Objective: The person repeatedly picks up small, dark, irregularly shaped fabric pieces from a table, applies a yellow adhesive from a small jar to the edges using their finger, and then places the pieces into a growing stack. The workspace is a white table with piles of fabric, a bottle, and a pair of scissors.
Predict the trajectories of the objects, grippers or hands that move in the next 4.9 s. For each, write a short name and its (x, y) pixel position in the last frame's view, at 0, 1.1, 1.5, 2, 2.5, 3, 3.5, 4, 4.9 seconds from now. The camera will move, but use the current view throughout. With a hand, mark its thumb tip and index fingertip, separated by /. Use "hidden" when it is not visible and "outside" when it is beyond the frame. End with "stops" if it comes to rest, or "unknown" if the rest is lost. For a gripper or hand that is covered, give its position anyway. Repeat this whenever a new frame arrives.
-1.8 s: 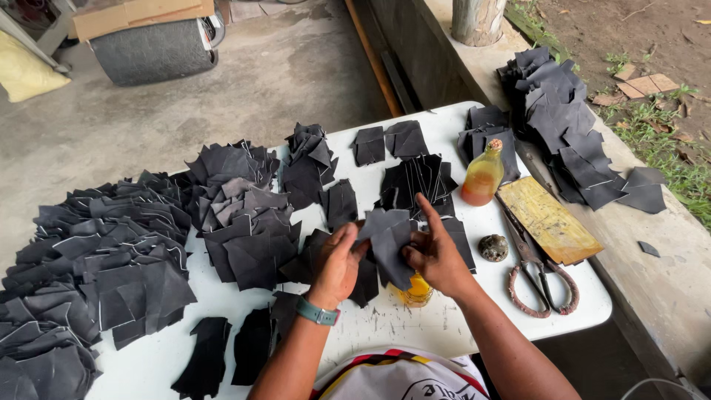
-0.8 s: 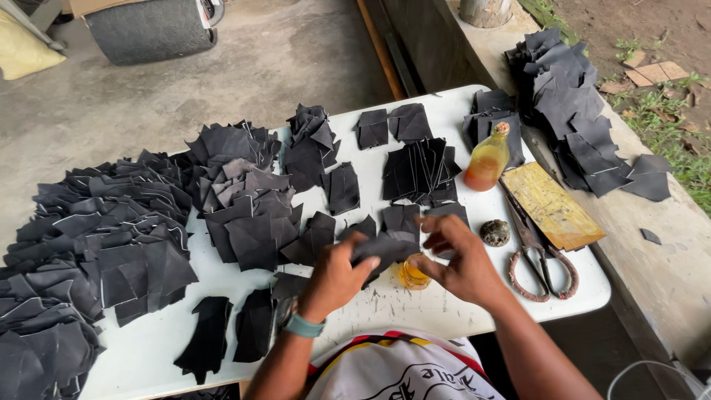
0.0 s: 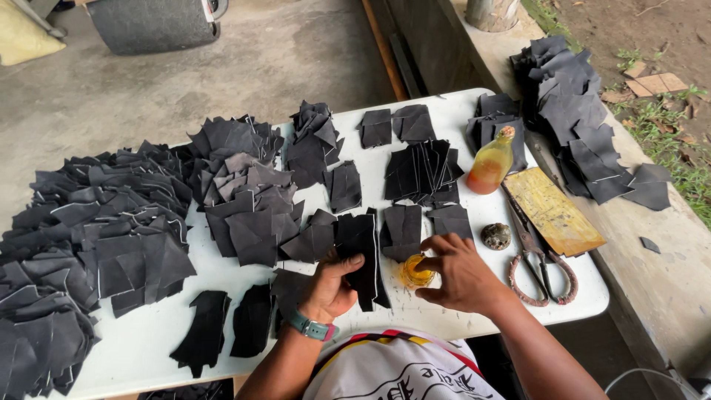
bunch of irregular black fabric pieces: (360, 256) (365, 240) (370, 266) (378, 263) (378, 267) (373, 275) (368, 275) (368, 274) (352, 259)
left hand: (361, 258)/(360, 250) (364, 243)/(366, 239) (371, 259)/(373, 242) (380, 262)/(378, 242) (383, 260)/(380, 246) (372, 272)/(380, 259) (367, 272)/(376, 260) (371, 270)/(381, 258) (351, 258)/(353, 248)
right hand: (419, 295)/(414, 270) (403, 257)/(417, 214) (435, 277)/(421, 238) (401, 245)/(411, 207) (400, 240)/(401, 213) (435, 276)/(415, 246) (413, 289)/(403, 246) (406, 296)/(397, 262) (423, 293)/(418, 261)

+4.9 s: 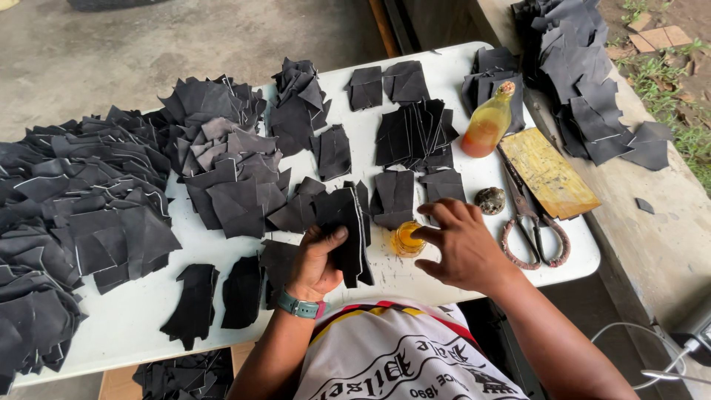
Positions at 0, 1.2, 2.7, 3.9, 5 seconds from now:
bunch of irregular black fabric pieces: (345, 231) (363, 232) (344, 213) (348, 205) (355, 210)
left hand: (344, 231)/(346, 220) (368, 228)/(373, 216) (352, 232)/(351, 210) (364, 230)/(362, 214) (367, 237)/(369, 214)
right hand: (419, 265)/(413, 232) (415, 291)/(398, 248) (423, 256)/(417, 242) (401, 286)/(388, 242) (402, 272)/(391, 225)

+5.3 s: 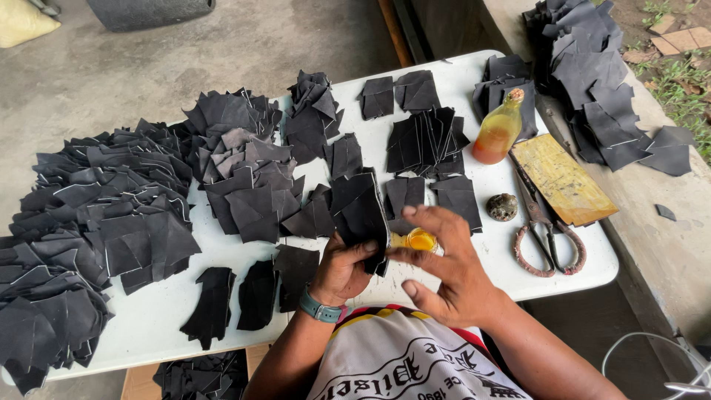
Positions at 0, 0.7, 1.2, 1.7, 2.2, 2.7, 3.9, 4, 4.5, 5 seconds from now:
bunch of irregular black fabric pieces: (360, 216) (358, 217) (355, 216) (364, 229) (363, 221) (373, 243) (295, 193) (286, 194) (279, 217) (193, 251)
left hand: (374, 242)/(377, 221) (371, 241)/(371, 220) (368, 242)/(369, 222) (375, 255)/(374, 240) (374, 244)/(374, 230) (374, 270)/(384, 261) (303, 210)/(297, 190) (289, 210)/(284, 195) (276, 234)/(274, 211) (189, 261)/(167, 251)
right hand: (405, 284)/(392, 254) (401, 260)/(396, 219) (403, 294)/(391, 249) (401, 287)/(392, 248) (396, 319)/(385, 279) (413, 276)/(407, 234) (470, 202)/(501, 152) (472, 199)/(504, 150) (474, 199)/(507, 151) (369, 253)/(377, 194)

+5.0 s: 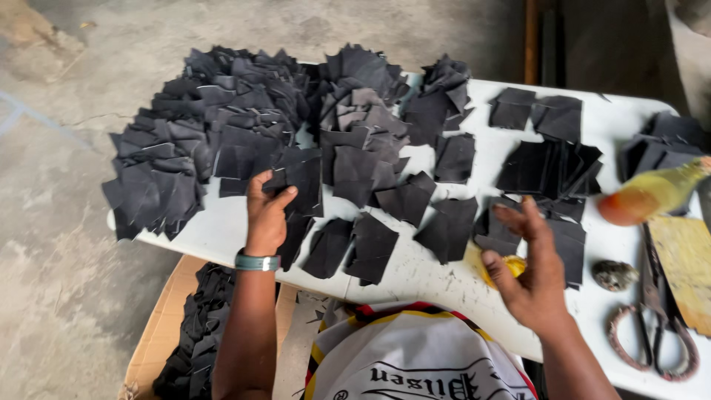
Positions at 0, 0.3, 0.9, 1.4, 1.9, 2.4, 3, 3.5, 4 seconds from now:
small jar of yellow adhesive: (508, 270) (508, 270) (508, 270) (508, 270) (508, 270) (554, 274) (618, 281) (682, 285) (682, 285)
rectangular black fabric pieces: hidden hidden hidden hidden hidden hidden (524, 135) (569, 175) (561, 224)
left hand: (293, 188)/(279, 172) (290, 181)/(269, 165) (307, 184)/(294, 174) outside (526, 352)/(527, 331) (520, 181)/(513, 169) (519, 146)/(516, 150) (548, 199)/(546, 198) (560, 226)/(562, 213)
right hand: (485, 254)/(530, 200) (416, 249)/(439, 187) (518, 249)/(554, 205) (611, 241)/(662, 214) (572, 244)/(628, 207) (541, 291)/(585, 236) (588, 300)/(660, 258) (593, 242)/(675, 218) (554, 256)/(616, 208)

